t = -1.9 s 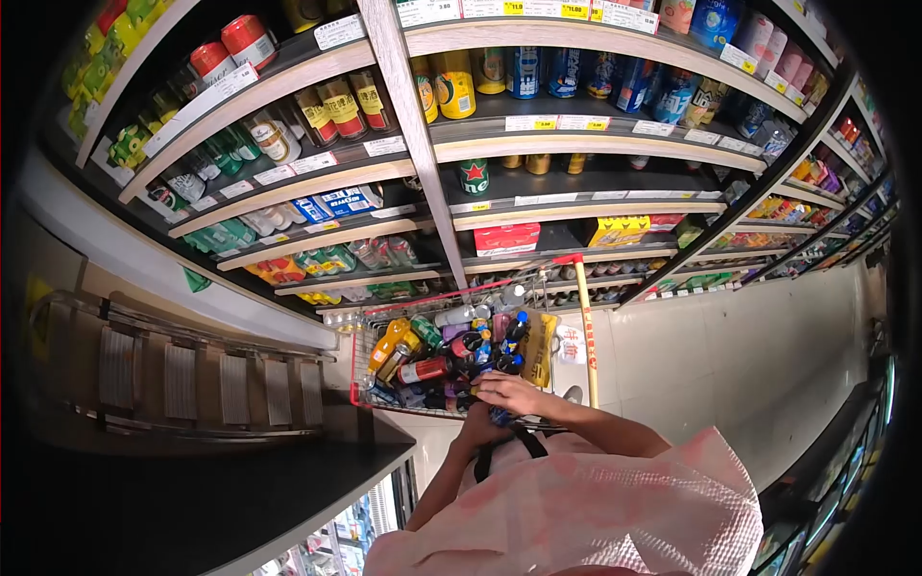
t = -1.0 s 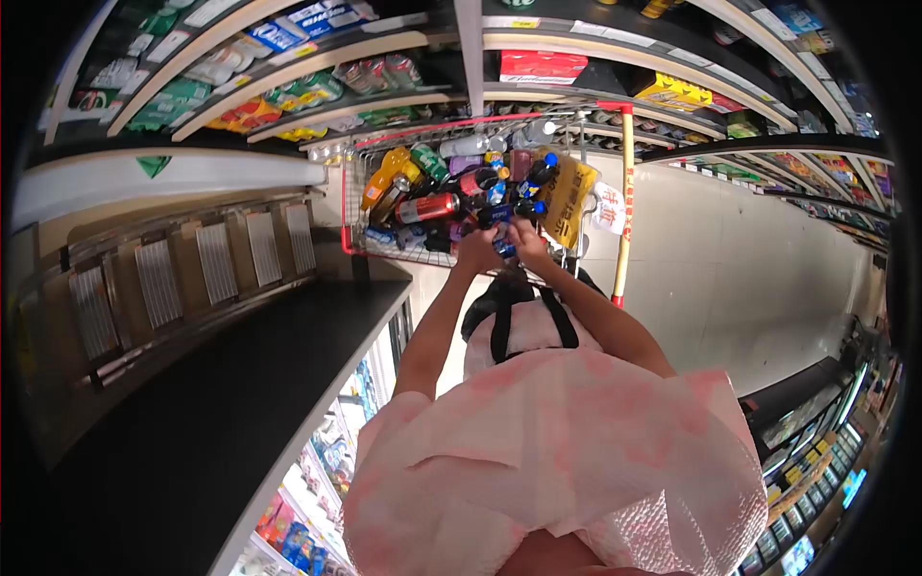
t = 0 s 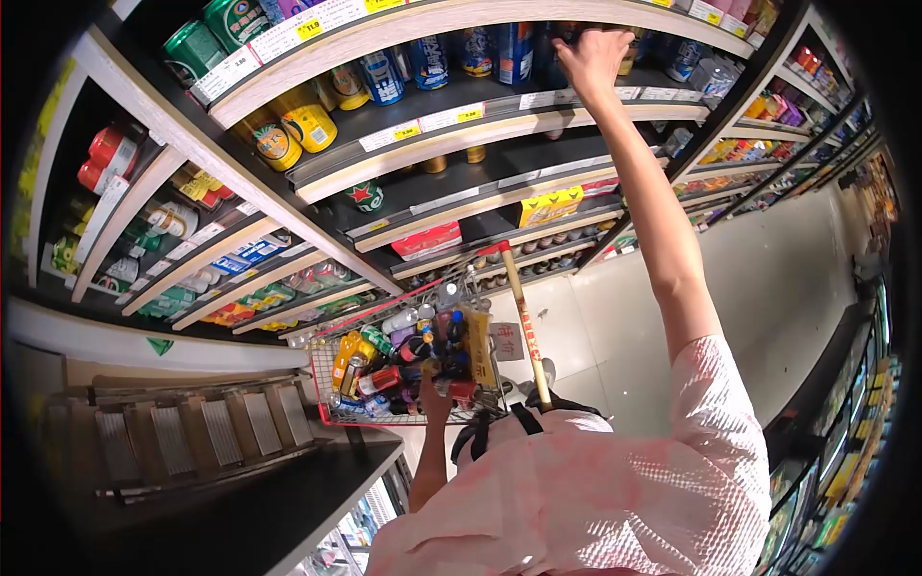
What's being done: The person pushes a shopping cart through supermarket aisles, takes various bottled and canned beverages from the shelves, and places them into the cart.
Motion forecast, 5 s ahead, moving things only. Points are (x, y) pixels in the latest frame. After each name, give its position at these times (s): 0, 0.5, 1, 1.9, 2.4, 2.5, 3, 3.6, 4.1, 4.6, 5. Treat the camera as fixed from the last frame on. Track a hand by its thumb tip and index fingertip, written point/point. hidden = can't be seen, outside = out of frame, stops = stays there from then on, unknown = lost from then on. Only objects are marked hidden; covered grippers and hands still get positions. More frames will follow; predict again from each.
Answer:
blue can with orange top: (592, 50) (564, 98) (466, 382) (432, 395) (425, 394) (425, 399) hidden hidden hidden hidden hidden
gold beer can: (627, 55) (627, 55) (627, 55) (627, 55) (627, 55) (627, 55) (605, 49) (603, 94) (488, 372) (484, 395) (474, 399)
left hand: (451, 386)/(429, 371) (455, 371)/(441, 358) (481, 381)/(445, 364) (446, 400)/(432, 388) (437, 402)/(420, 388) (432, 408)/(417, 390) (478, 405)/(459, 399) (505, 412)/(484, 406) (507, 402)/(479, 392) (462, 430)/(450, 419) (460, 431)/(448, 419)
right hand: (554, 41)/(587, 33) (551, 114)/(569, 79) (453, 395)/(454, 370) (414, 389)/(415, 383) (446, 392)/(438, 387) (467, 358)/(458, 353) (601, 46)/(631, 41) (608, 120)/(629, 80) (486, 399)/(495, 377) (472, 377)/(473, 385) (446, 393)/(457, 388)

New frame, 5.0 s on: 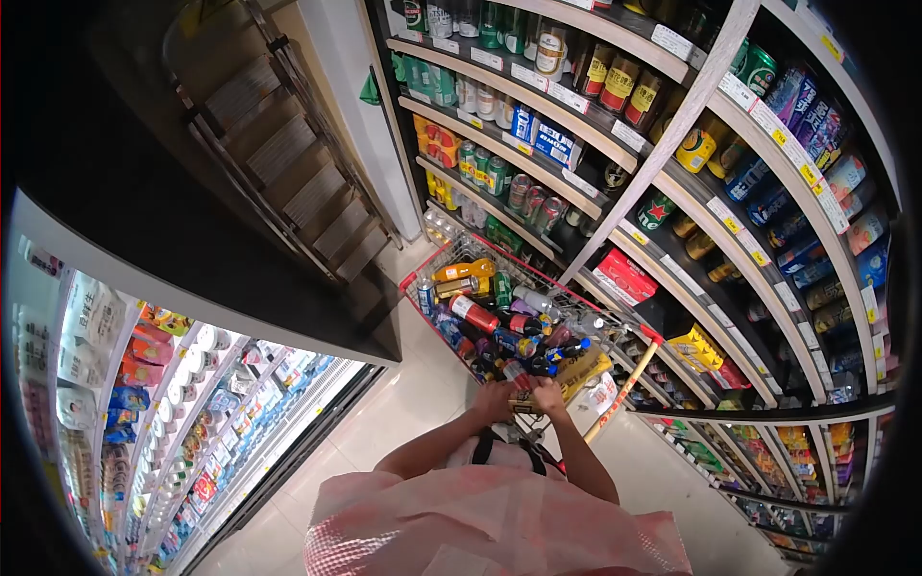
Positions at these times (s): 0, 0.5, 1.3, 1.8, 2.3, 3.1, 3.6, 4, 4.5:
gold beer can: (524, 402) (515, 398) (476, 344) (442, 305) stops
tall blue can with yellow top: hidden hidden (847, 370) (849, 352) (785, 384) (546, 395) (537, 388) (528, 362) (496, 334)
left hand: (510, 410)/(513, 393) (500, 403)/(511, 394) (516, 395)/(503, 369) (526, 425)/(523, 411) (677, 408)/(688, 379) (543, 408)/(533, 393) (530, 401)/(531, 383) (517, 383)/(516, 365) (515, 374)/(507, 364)
right hand: (530, 376)/(533, 382) (525, 406)/(532, 393) (847, 365)/(853, 371) (842, 353)/(852, 353) (775, 394)/(800, 387) (546, 378)/(547, 381) (541, 374)/(551, 381) (564, 392)/(568, 375) (813, 379)/(813, 375)

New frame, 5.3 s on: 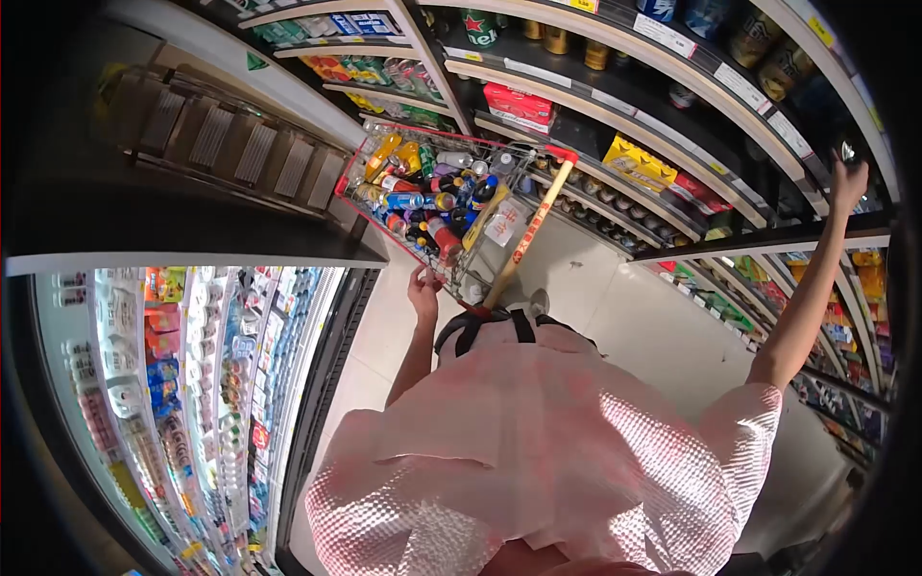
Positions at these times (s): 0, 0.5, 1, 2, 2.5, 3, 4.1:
tall blue can with yellow top and white lettering: (846, 154) (692, 191) (432, 224) (427, 229) (423, 218) (454, 181) outside
left hand: (428, 268)/(429, 266) (490, 218)/(477, 195) (445, 246)/(432, 215) (427, 244)/(428, 225) (434, 232)/(406, 211) (462, 181)/(462, 171) outside
right hand: (836, 148)/(852, 148) (692, 187)/(738, 172) (425, 198)/(440, 192) (418, 229)/(436, 218) (444, 266)/(444, 262) (502, 274)/(500, 270) (525, 259)/(522, 255)

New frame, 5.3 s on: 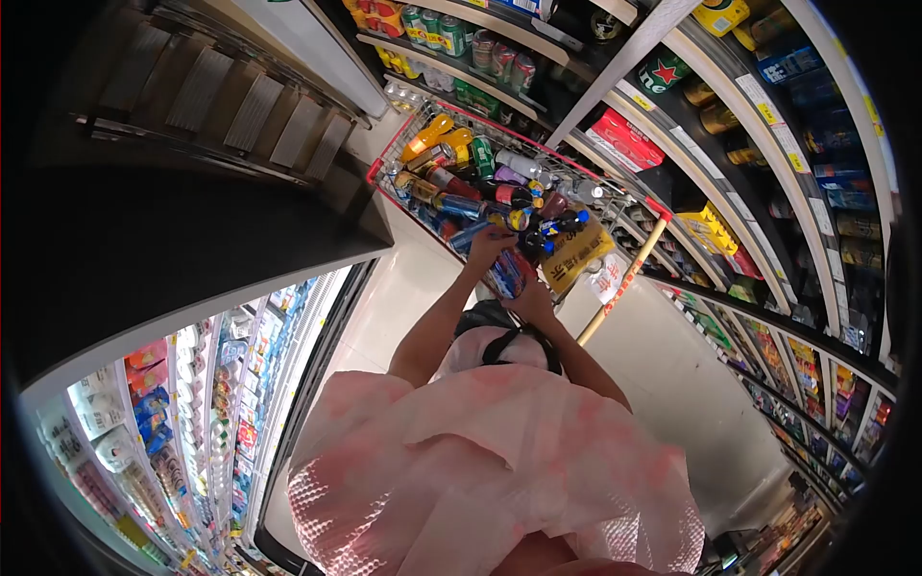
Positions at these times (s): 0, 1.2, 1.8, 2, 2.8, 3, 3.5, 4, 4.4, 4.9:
red-trimmed wire shopping cart: (507, 213) (507, 213) (531, 219) (540, 225) (619, 309) (635, 324) (666, 352) (686, 385) (693, 405) (713, 410)
tall blue can with yellow top and white lettering: (506, 269) (517, 244) (567, 275) (572, 284) (646, 364) (659, 372) (684, 391) (701, 416) (704, 431) (716, 434)
clear bottle with white cap: hidden hidden hidden (850, 346) (850, 346) (850, 348) (846, 349) (771, 425) (736, 435) (732, 391)
left hand: (515, 240)/(511, 235) (491, 241)/(495, 244) (558, 328)/(552, 332) (568, 346)/(557, 342) (638, 409)/(632, 415) (650, 417)/(646, 420) (676, 430)/(672, 430) (694, 444)/(687, 443) (700, 452)/(695, 450) (710, 457)/(703, 458)
right hand: (503, 303)/(522, 270) (593, 277)/(600, 268) (605, 306)/(609, 305) (607, 318)/(613, 314) (798, 400)/(800, 395) (855, 378)/(861, 383) (842, 379)/(855, 390) (793, 442)/(788, 436) (746, 450)/(752, 439) (738, 403)/(745, 395)

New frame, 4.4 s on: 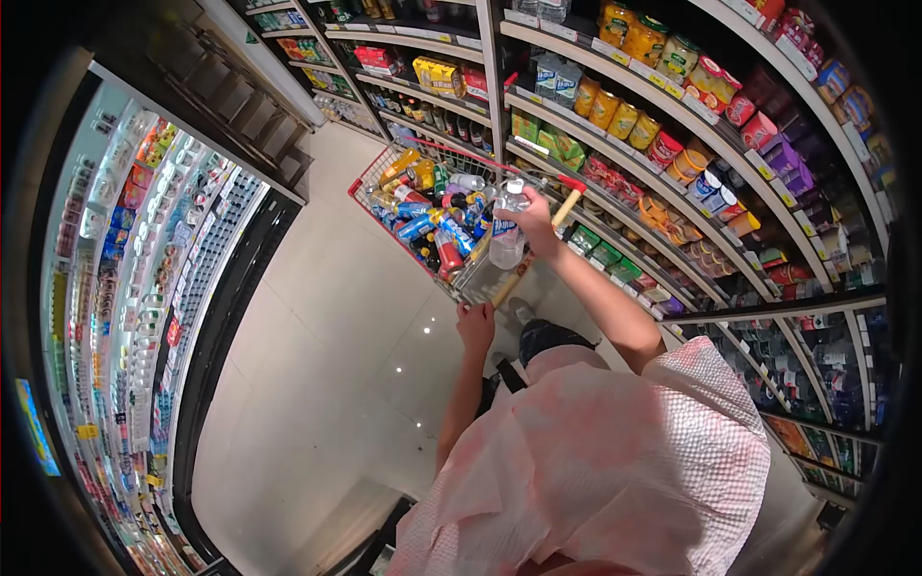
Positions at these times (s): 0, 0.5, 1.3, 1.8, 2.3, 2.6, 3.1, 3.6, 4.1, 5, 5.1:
red-trimmed wire shopping cart: (449, 219) (510, 243) (595, 301) (668, 361) (712, 405) (736, 421) (796, 466) (773, 434) (787, 429) (797, 470) (799, 473)
tall blue can with yellow top and white lettering: (454, 233) (509, 263) (597, 323) (667, 386) (708, 422) (729, 437) (791, 474) (786, 458) (781, 445) (791, 480) (793, 482)
clear bottle with white cap: (509, 225) (547, 223) (622, 266) (695, 329) (735, 374) (754, 395) (806, 450) (785, 414) (797, 431) (809, 451) (811, 454)
blue-tinted water bottle: hidden hidden hidden (872, 294) (873, 281) (866, 294) (830, 415) (752, 430) (773, 447) (798, 469) (799, 471)
left hand: (492, 304)/(490, 307) (541, 338)/(533, 346) (607, 399)/(600, 403) (656, 443)/(650, 445) (705, 468)/(699, 470) (724, 474)/(719, 477) (797, 475)/(786, 477) (769, 438)/(757, 436) (785, 453)/(779, 449) (791, 488)/(782, 493) (792, 491)/(784, 495)
right hand: (500, 211)/(507, 193) (544, 221)/(565, 218) (644, 311)/(638, 293) (706, 384)/(705, 383) (888, 333)/(891, 336) (883, 345)/(889, 340) (852, 444)/(855, 433) (780, 448)/(783, 436) (785, 451)/(786, 442) unknown

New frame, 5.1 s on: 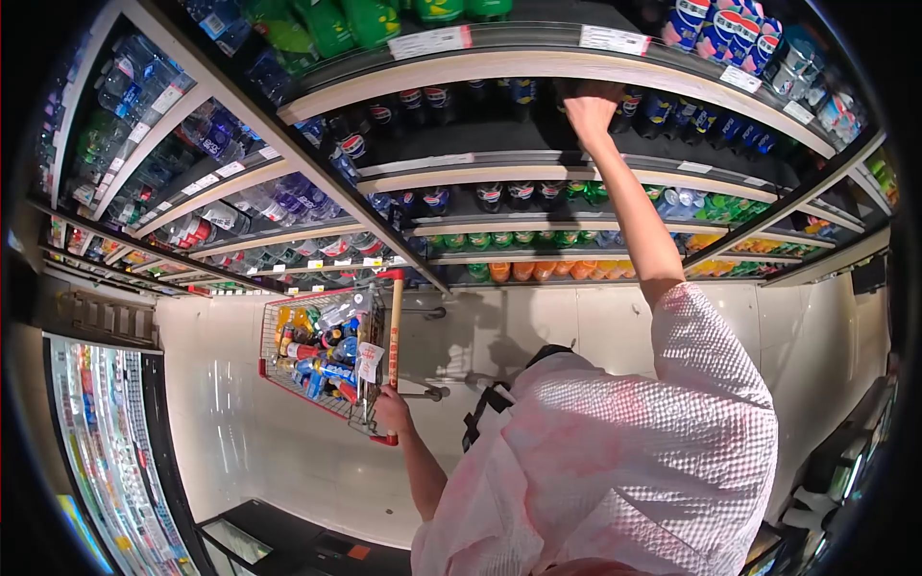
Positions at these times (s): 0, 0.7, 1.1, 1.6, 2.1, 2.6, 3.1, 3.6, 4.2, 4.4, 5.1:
red-trimmed wire shopping cart: (331, 351) (484, 357) (484, 357) (566, 346) (631, 333) (694, 335) (740, 342) (781, 327) (792, 316) (795, 313) (810, 314)
tall blue can with yellow top and white lettering: (336, 372) (488, 376) (488, 376) (576, 365) (637, 353) (699, 358) (743, 357) (784, 340) (796, 328) (799, 325) (812, 326)
clear bottle with white cap: (339, 310) (480, 314) (480, 314) (556, 304) (629, 292) (690, 297) (735, 306) (774, 297) (784, 287) (788, 285) (805, 288)
blue-tinted water bottle: (346, 347) (497, 342) (497, 342) (589, 321) (647, 323) (704, 330) (748, 330) (786, 318) (795, 305) (798, 302) (813, 305)
Pepsi bottle with blue cap: (588, 98) (642, 162) (632, 321) (572, 344) hidden hidden hidden hidden hidden hidden hidden
cola bottle with red label and yellow cap: hidden hidden hidden hidden (826, 174) (826, 174) (821, 171) (869, 241) (814, 316) (790, 318) (820, 307)
left hand: (383, 386)/(387, 398) (544, 359)/(514, 363) (665, 338)/(629, 326) (592, 345)/(577, 349) (680, 349)/(668, 347) (745, 365)/(736, 360) (774, 363)/(770, 358) (809, 343)/(805, 344) (820, 314)/(816, 314) (795, 311)/(792, 313) (831, 337)/(828, 334)
right hand: (556, 80)/(588, 61) (636, 173)/(644, 128) (609, 293)/(609, 274) (646, 363)/(645, 356) (704, 370)/(698, 362) (771, 338)/(766, 336) (820, 168)/(818, 165) (867, 246)/(871, 230) (818, 327)/(815, 318) (821, 329)/(817, 319) (829, 327)/(826, 324)

